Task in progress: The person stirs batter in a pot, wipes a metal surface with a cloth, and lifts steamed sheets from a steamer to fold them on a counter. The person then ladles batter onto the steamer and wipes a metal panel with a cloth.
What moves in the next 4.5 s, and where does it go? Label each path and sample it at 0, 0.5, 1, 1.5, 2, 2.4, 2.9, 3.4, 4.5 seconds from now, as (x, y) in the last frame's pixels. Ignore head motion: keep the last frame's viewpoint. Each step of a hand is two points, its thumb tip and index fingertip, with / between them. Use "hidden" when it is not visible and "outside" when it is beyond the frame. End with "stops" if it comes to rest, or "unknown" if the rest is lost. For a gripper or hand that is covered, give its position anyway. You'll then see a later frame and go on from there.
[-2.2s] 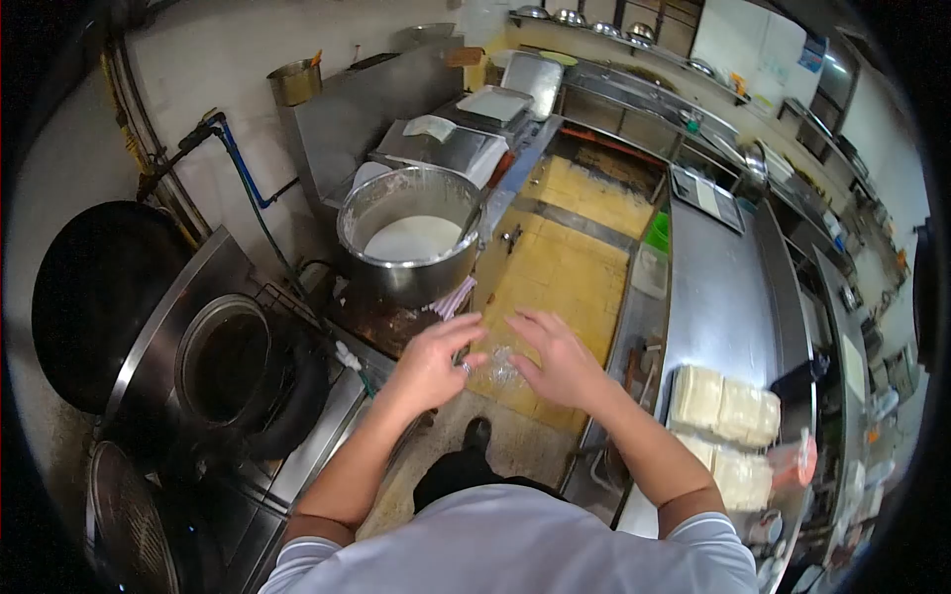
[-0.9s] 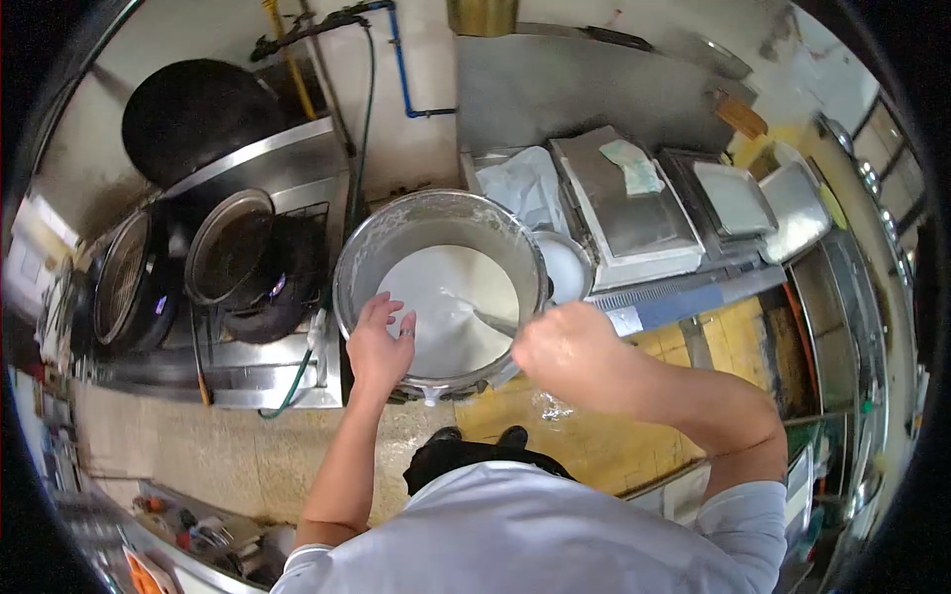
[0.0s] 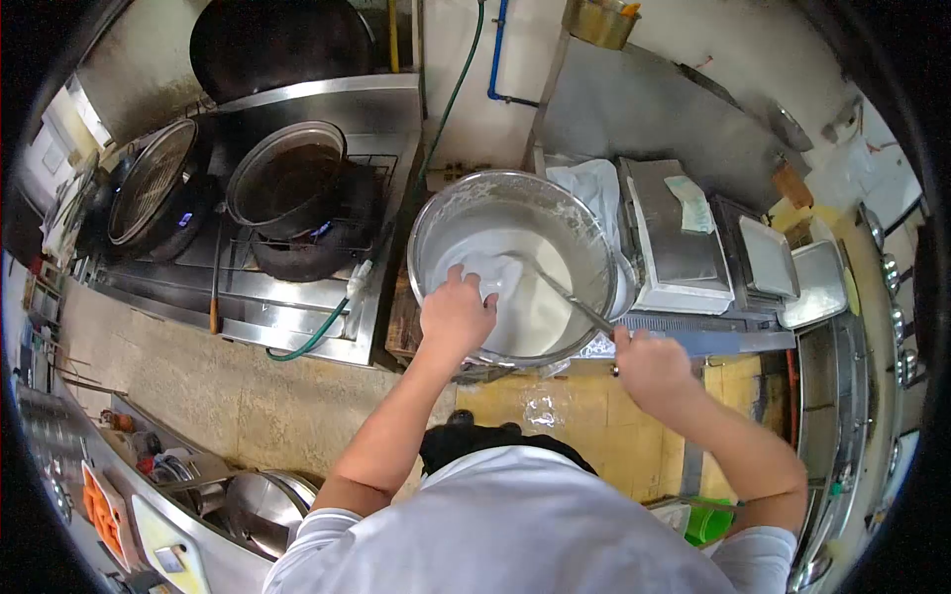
long-handled metal ladle: (566, 296) (528, 333) (583, 296) (551, 311) (598, 318) (552, 288) (558, 330) (586, 301) (542, 318)
right hand: (633, 360)/(630, 341) (597, 383)/(599, 367) (649, 348)/(652, 338) (613, 361)/(611, 338) (665, 338)/(669, 332) (617, 353)/(615, 328) (630, 361)/(633, 353) (662, 343)/(660, 338) (605, 370)/(604, 356)

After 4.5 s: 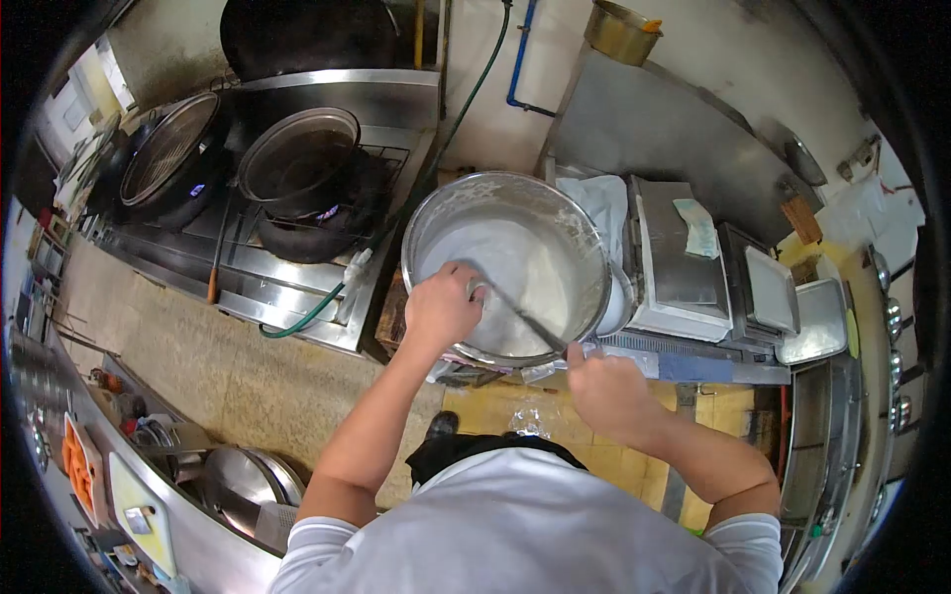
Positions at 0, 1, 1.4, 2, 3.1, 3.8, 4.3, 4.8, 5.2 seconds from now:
long-handled metal ladle: (526, 318) (567, 299) (535, 331) (564, 308) (564, 330) (556, 284) (545, 333) (550, 307) (567, 297)
right hand: (586, 378)/(587, 364) (632, 357)/(633, 350) (593, 359)/(601, 366) (625, 400)/(617, 393) (641, 383)/(642, 374) (623, 350)/(620, 328) (608, 352)/(611, 357) (610, 371)/(596, 376) (614, 404)/(619, 378)

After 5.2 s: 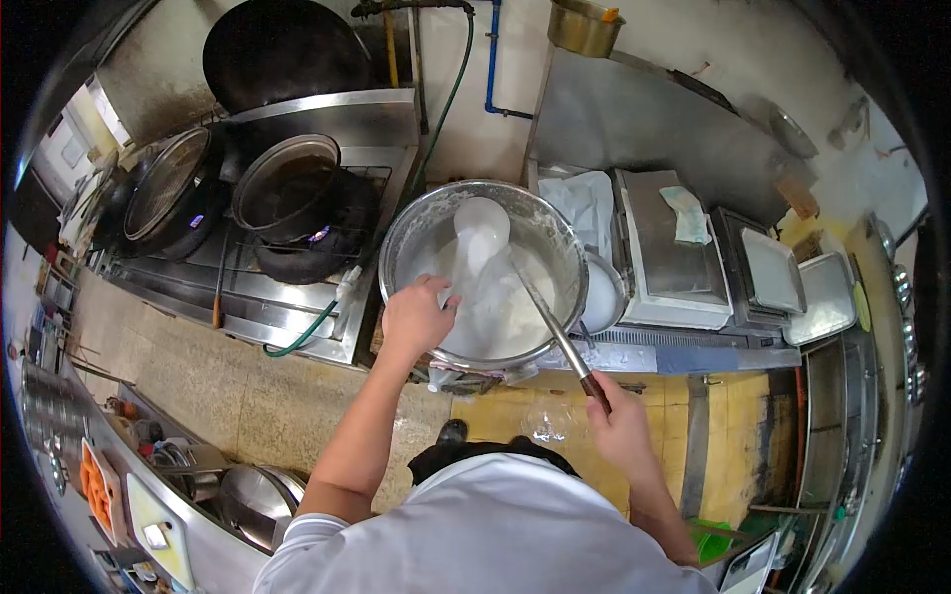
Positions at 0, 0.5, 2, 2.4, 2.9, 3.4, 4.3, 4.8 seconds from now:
long-handled metal ladle: (535, 297) (518, 302) (521, 336) (507, 312) (530, 306) (528, 309) (534, 340) (534, 340)
left hand: (454, 301)/(446, 289) (453, 299)/(445, 287) (454, 305)/(445, 293) (454, 304)/(446, 294) (452, 304)/(449, 294) (441, 292)/(438, 281) (709, 431)/(710, 420) (723, 343)/(720, 333)
right hand: (591, 400)/(595, 374) (576, 365)/(573, 349) (572, 354)/(570, 363) (564, 375)/(549, 363) (570, 431)/(577, 400) (573, 375)/(574, 358) (717, 443)/(717, 427) (736, 354)/(734, 342)

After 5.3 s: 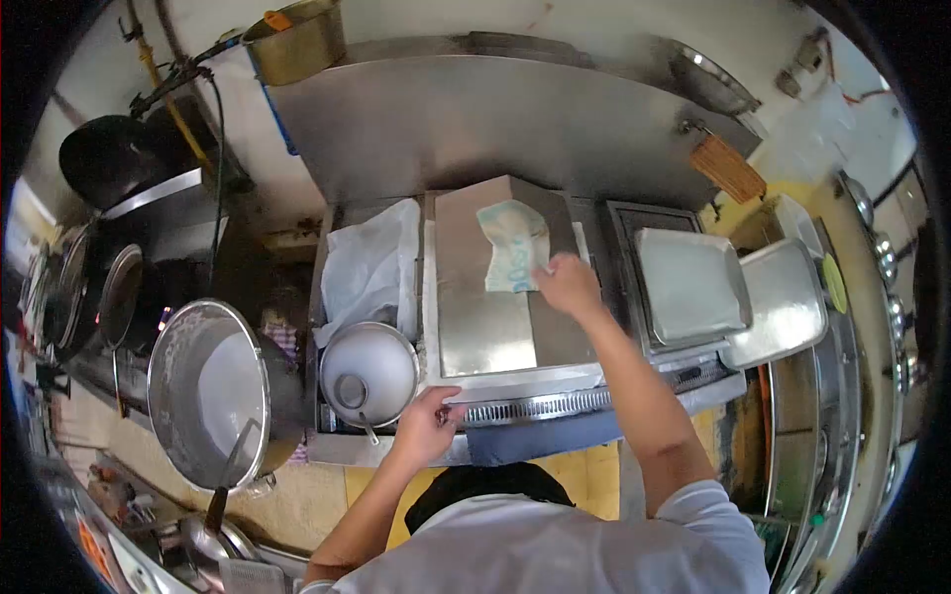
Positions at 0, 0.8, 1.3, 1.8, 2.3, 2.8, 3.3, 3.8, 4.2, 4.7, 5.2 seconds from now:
steel steamer lid: (507, 276) (512, 266) (458, 293) (394, 466) outside outside outside outside outside outside hidden
white towel with blue stripe: (513, 245) (518, 236) (487, 270) (401, 490) outside outside outside outside outside outside hidden
left hand: (463, 410)/(457, 394) (435, 437)/(427, 423) (432, 458)/(424, 441) (494, 571)/(481, 565) outside outside outside outside outside (567, 573)/(553, 563) (634, 485)/(625, 469)
right hand: (535, 274)/(551, 269) (519, 237)/(538, 235) (500, 310)/(523, 298) (474, 530)/(492, 513) outside outside outside outside outside (579, 560)/(568, 546) (651, 483)/(646, 469)

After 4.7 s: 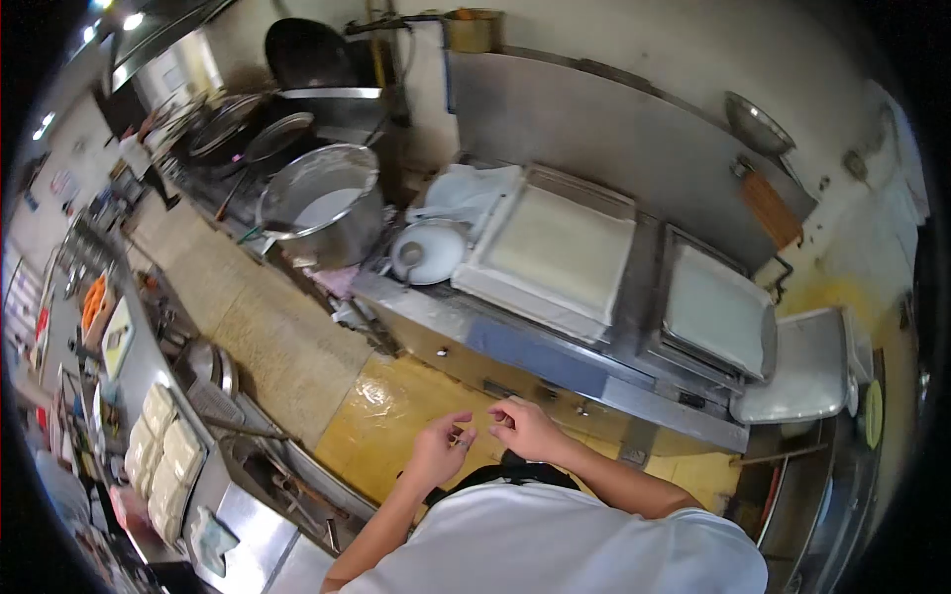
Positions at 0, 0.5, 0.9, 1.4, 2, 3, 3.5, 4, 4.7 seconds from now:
left hand: (474, 432)/(468, 417) (583, 400)/(581, 381) (538, 392)/(550, 362) (534, 383)/(547, 361) (536, 385)/(546, 363) (593, 418)/(595, 395) (645, 407)/(644, 390) (601, 357)/(601, 345) (511, 180)/(504, 178)
right hand: (492, 429)/(492, 412) (600, 408)/(601, 395) (595, 404)/(601, 378) (587, 398)/(596, 385) (586, 402)/(594, 385) (653, 427)/(668, 397) (667, 404)/(675, 389) (675, 323)/(676, 323) (637, 224)/(643, 224)

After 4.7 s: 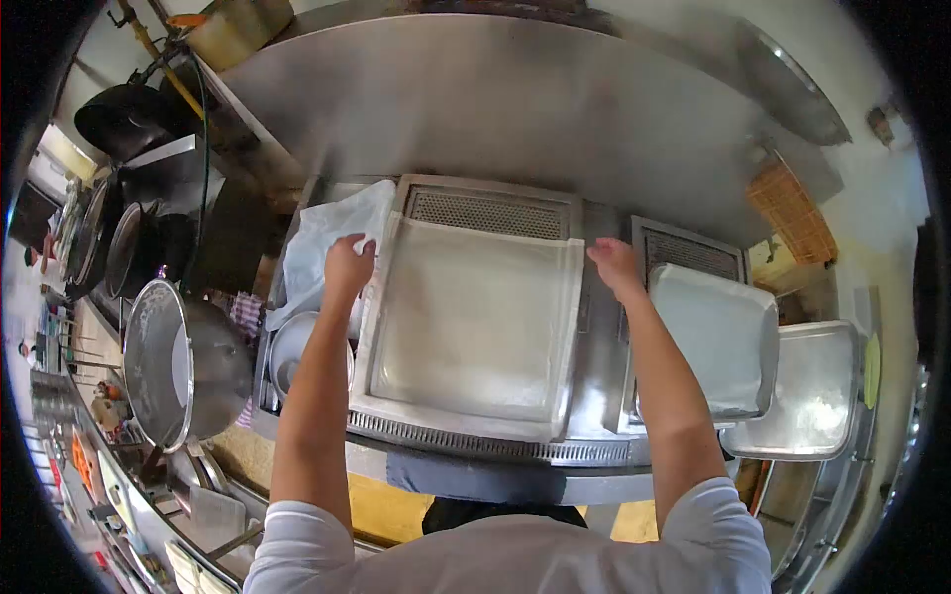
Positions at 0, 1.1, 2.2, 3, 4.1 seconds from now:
white steaming cloth with rice sheet: (471, 324) (451, 413) outside outside outside
left hand: (370, 242)/(361, 236) (257, 378)/(253, 382) unknown
right hand: (588, 250)/(597, 242) (656, 374)/(663, 373) unknown

